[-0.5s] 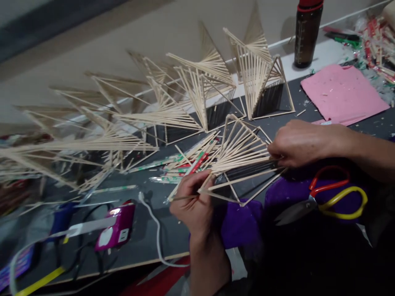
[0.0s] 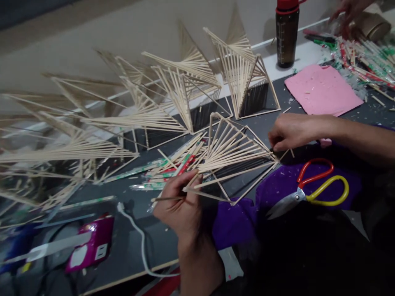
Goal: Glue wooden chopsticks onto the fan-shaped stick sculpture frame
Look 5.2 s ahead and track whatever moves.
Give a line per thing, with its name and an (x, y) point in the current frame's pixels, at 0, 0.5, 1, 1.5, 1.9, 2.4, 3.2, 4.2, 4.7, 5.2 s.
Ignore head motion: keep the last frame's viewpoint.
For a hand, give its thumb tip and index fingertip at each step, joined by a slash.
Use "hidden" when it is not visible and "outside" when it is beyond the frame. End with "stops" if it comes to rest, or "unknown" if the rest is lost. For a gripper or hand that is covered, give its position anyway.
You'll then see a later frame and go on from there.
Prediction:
wooden chopstick: (233, 174) (233, 174) (229, 177) (232, 178) (233, 178) (233, 179) (239, 176) (247, 174) (238, 175) (238, 176)
wooden chopstick: (170, 198) (168, 198) (166, 204) (167, 205) (165, 206) (162, 208) (173, 199) (177, 198) stops
left hand: (198, 176)/(195, 172) (199, 174)/(193, 170) (197, 177)/(191, 173) (199, 177)/(193, 175) (198, 177)/(192, 176) (197, 180)/(192, 177) (202, 175)/(197, 173) (204, 176)/(203, 171) (202, 174)/(197, 170) (203, 175)/(197, 171)
right hand: (277, 148)/(275, 152) (276, 150)/(273, 155) (276, 157)/(276, 161) (275, 157)/(276, 161) (274, 158)/(272, 163) (274, 159)/(276, 164) (275, 160)/(278, 165) (274, 163)/(281, 165) (276, 160)/(276, 164) (276, 160)/(275, 165)

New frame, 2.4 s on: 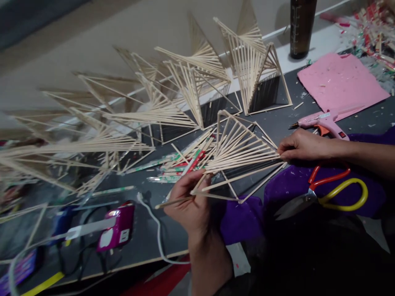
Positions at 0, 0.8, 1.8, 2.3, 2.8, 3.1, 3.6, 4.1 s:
wooden chopstick: (242, 176) (248, 173) (256, 171) (247, 172) (248, 173) (248, 173) (245, 174) (246, 181)
wooden chopstick: (175, 201) (184, 193) (189, 192) (191, 192) (190, 195) (191, 193) (186, 197) hidden
left hand: (207, 175)/(202, 172) (211, 171)/(207, 168) (214, 172)/(213, 167) (212, 170)/(207, 165) stops

